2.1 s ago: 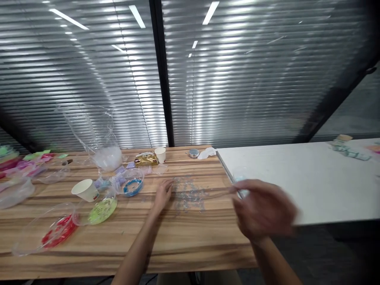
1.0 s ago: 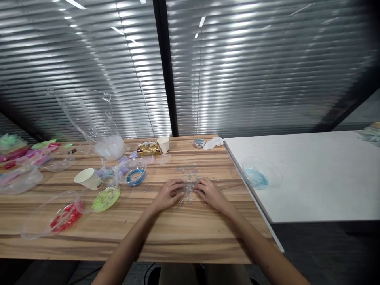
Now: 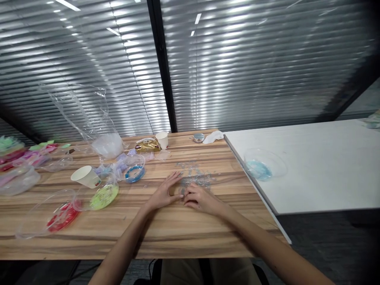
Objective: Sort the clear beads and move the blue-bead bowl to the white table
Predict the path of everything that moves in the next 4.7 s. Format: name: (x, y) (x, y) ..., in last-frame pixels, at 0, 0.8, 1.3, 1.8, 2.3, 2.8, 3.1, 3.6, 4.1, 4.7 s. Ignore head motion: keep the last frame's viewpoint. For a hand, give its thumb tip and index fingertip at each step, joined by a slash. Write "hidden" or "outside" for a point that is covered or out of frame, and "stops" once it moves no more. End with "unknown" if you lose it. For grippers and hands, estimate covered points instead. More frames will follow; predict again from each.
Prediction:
right hand: (185, 205)/(184, 206) (188, 197)/(188, 200) (185, 202)/(182, 206) (187, 197)/(183, 199) (186, 200)/(181, 202) (190, 197)/(186, 200) (188, 198)/(185, 200) (185, 202)/(183, 203) stops

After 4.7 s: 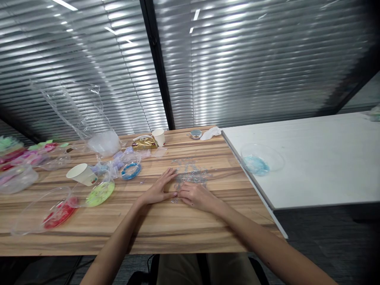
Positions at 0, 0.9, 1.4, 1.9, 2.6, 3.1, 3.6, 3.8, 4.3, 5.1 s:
left hand: (178, 194)/(179, 173) (177, 197)/(178, 186) (178, 200)/(177, 194) (177, 202)/(177, 195) (177, 200)/(177, 193) stops

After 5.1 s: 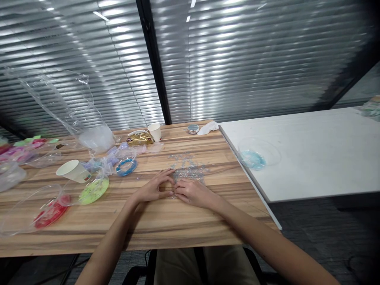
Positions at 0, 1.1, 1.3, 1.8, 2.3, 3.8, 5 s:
left hand: (174, 194)/(174, 188) (173, 193)/(175, 187) (173, 193)/(175, 186) (173, 193)/(175, 186) (173, 193)/(175, 186) (172, 184)/(172, 185) (173, 179)/(174, 181)

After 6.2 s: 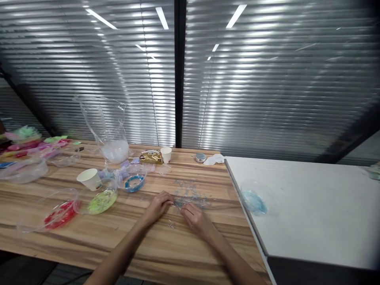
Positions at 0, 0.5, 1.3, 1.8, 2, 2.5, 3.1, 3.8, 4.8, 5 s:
left hand: (172, 200)/(173, 204) (170, 198)/(171, 202) (167, 197)/(170, 198) (176, 212)/(179, 214) (177, 213)/(179, 213) (172, 209)/(175, 208) (172, 228)/(174, 217) (175, 217)/(172, 216) (174, 215)/(173, 211) (173, 212)/(171, 211)
right hand: (184, 213)/(180, 216) (188, 206)/(185, 208) (188, 207)/(184, 208) (181, 214)/(178, 217) (179, 217)/(177, 218) (186, 210)/(184, 214) (178, 221)/(176, 219) (181, 217)/(180, 219) stops

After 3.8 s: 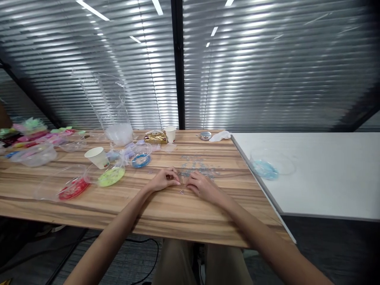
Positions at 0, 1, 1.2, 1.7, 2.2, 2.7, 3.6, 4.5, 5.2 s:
small bunch of clear beads: (182, 192) (182, 192) (182, 192) (182, 192) (182, 192) (182, 192) hidden (189, 164) (190, 168)
left hand: (183, 184)/(180, 185) (182, 184)/(181, 181) (180, 182)/(179, 181) (187, 185)/(184, 187) (183, 187)/(184, 187) (183, 186)/(185, 185) (185, 183)/(186, 185) (192, 163)/(191, 162) (189, 160)/(195, 162)
right hand: (189, 186)/(188, 188) (188, 185)/(188, 187) (189, 184)/(189, 186) (189, 184)/(188, 187) (190, 185)/(189, 187) (192, 180)/(190, 184) (189, 180)/(186, 183) (194, 167)/(193, 168) (200, 163)/(197, 160)

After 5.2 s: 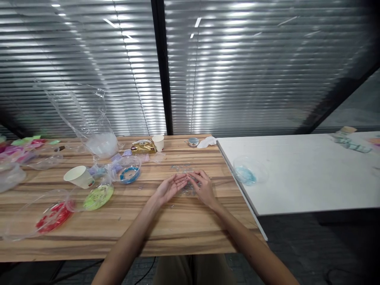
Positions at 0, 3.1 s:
small bunch of clear beads: (181, 182) (168, 177)
left hand: (179, 173)/(185, 175) (169, 172)/(171, 168)
right hand: (190, 177)/(187, 174) (172, 204)/(173, 205)

